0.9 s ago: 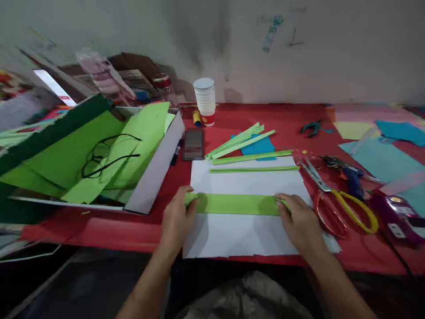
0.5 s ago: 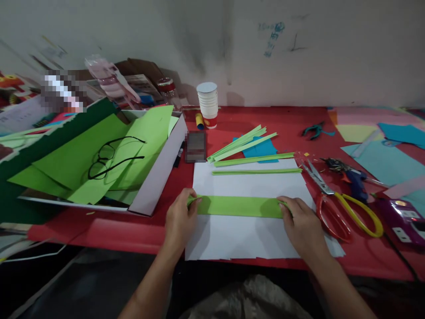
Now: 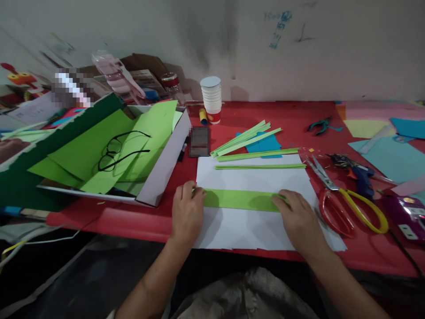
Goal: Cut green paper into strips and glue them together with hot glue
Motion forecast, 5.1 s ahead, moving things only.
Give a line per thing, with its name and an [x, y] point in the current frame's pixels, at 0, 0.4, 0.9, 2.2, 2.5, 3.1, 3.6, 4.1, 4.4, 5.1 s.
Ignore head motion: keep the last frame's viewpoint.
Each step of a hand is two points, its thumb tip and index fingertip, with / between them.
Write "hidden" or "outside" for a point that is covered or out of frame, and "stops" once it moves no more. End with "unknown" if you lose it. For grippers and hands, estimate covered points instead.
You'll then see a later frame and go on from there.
wide green paper strip: [239, 200] [241, 199] [242, 200] [238, 201] [241, 199] [246, 173] [254, 182] [244, 139] [244, 184] [256, 152]
left hand: [202, 194]/[202, 194] [193, 200]/[198, 192] [231, 230]/[233, 202] [201, 217]/[194, 196] [211, 197]/[210, 178] [233, 192]/[230, 183] [252, 211]/[248, 209] [260, 159]/[260, 154] [233, 144]/[234, 140] [260, 165]/[254, 152]
right hand: [285, 205]/[274, 198] [281, 215]/[267, 204] [245, 236]/[239, 209] [271, 232]/[285, 206] [270, 230]/[282, 206] [286, 185]/[301, 163] [276, 154]/[279, 159] [251, 190]/[249, 197] [270, 230]/[270, 237] [327, 211]/[324, 202]

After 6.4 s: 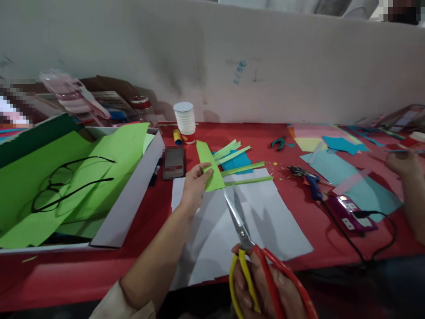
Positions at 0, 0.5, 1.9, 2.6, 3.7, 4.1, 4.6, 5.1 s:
wide green paper strip: [209, 165] [212, 166] [217, 169] [216, 164] [221, 183] [219, 177] [219, 174] [222, 184]
scissors with red and yellow handles: [251, 253] [249, 253] [253, 233] [256, 224] [248, 224] [245, 221] [253, 223] [248, 216]
left hand: [215, 171]/[211, 165] [217, 171]/[212, 166] [226, 183]/[220, 168] [228, 185]/[220, 164] [223, 174]/[221, 169] [223, 177]/[216, 162] [222, 177]/[214, 159] [223, 177]/[220, 171]
right hand: [256, 270]/[245, 284] [252, 282]/outside [263, 234]/[238, 236] [266, 225]/[239, 229] [257, 222]/[230, 228] [260, 221]/[231, 225] [266, 223]/[237, 226] [258, 216]/[239, 227]

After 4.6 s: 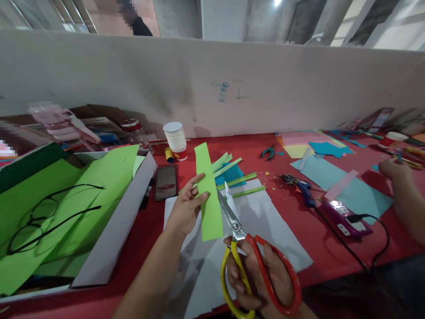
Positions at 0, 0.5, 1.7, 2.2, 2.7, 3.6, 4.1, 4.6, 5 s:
wide green paper strip: [209, 191] [213, 200] [212, 212] [212, 212] [213, 214] [211, 225] [218, 229] [186, 195] [216, 197]
scissors with red and yellow handles: [242, 241] [238, 235] [237, 236] [239, 234] [240, 233] [237, 232] [254, 234] [271, 235] [242, 211]
left hand: [211, 193]/[204, 175] [213, 193]/[210, 187] [215, 194]/[210, 177] [213, 194]/[206, 175] [212, 193]/[207, 176] [212, 194]/[205, 176] [210, 193]/[205, 178] [166, 186]/[175, 190] [214, 195]/[206, 182]
right hand: [258, 239]/[229, 245] [250, 232]/[232, 245] [249, 233]/[228, 248] [252, 231]/[232, 244] [255, 234]/[237, 247] [254, 236]/[232, 246] unknown

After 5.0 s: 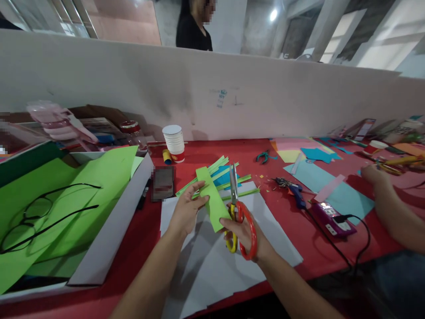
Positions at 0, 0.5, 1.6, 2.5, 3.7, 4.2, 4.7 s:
wide green paper strip: [212, 198] [209, 192] [207, 190] [208, 192] [208, 183] [223, 198] [208, 184]
wide green paper strip: hidden hidden hidden hidden hidden [217, 186] [217, 205]
scissors with red and yellow handles: [237, 211] [233, 205] [239, 253] [238, 236] [283, 203] [292, 211] [292, 211]
left hand: [211, 195]/[203, 183] [217, 199]/[211, 196] [215, 202]/[210, 194] [218, 208]/[212, 196] [204, 198]/[209, 189] [226, 212]/[224, 220] [198, 199]/[202, 191]
right hand: [220, 216]/[227, 207] [217, 209]/[225, 202] [250, 242]/[225, 253] [256, 222]/[226, 237] [286, 210]/[286, 201] [234, 193]/[238, 178] [234, 227]/[229, 206]

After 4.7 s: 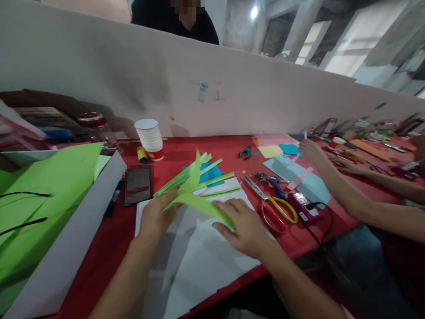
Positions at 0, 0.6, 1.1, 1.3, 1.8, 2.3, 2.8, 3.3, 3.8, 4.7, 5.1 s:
wide green paper strip: [189, 183] [197, 195] [188, 187] [195, 191] [189, 187] [195, 191] [198, 192] [197, 192] [198, 195] [192, 226] [197, 221]
wide green paper strip: [199, 205] [191, 251] [200, 252] stops
left hand: [179, 200]/[184, 190] [191, 208]/[191, 194] [176, 203]/[174, 195] [178, 208]/[180, 196] [173, 204]/[178, 194] [178, 206]/[181, 200] [182, 209]/[182, 201] [181, 209]/[181, 199] [180, 210]/[182, 200] [157, 243]/[175, 232] [151, 250]/[169, 232]
right hand: [217, 225]/[212, 205] [209, 253]/[201, 245] [264, 203]/[263, 194] [281, 197]/[281, 191] [271, 217]/[264, 209] [295, 219]/[290, 211] [313, 201]/[310, 207] [306, 201]/[304, 201] [274, 219]/[271, 205] [207, 225]/[201, 223] [235, 213]/[225, 206]

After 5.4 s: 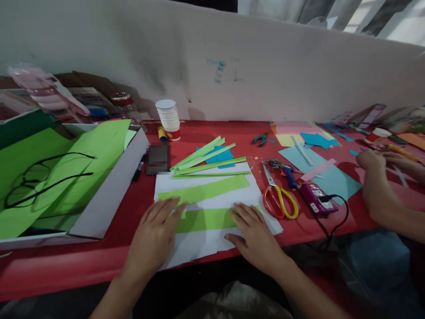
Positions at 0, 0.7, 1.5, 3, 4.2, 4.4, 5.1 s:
left hand: [170, 222]/[186, 205] [167, 226]/[175, 226] [194, 233]/[198, 228] [198, 223]/[197, 225] [184, 223]/[176, 228] [184, 224]/[174, 229] [161, 225]/[169, 226]
right hand: [230, 230]/[228, 211] [237, 214]/[233, 218] [232, 221]/[230, 223] [226, 217]/[230, 220] [228, 214]/[237, 218] [230, 214]/[238, 217] [245, 211]/[245, 214]

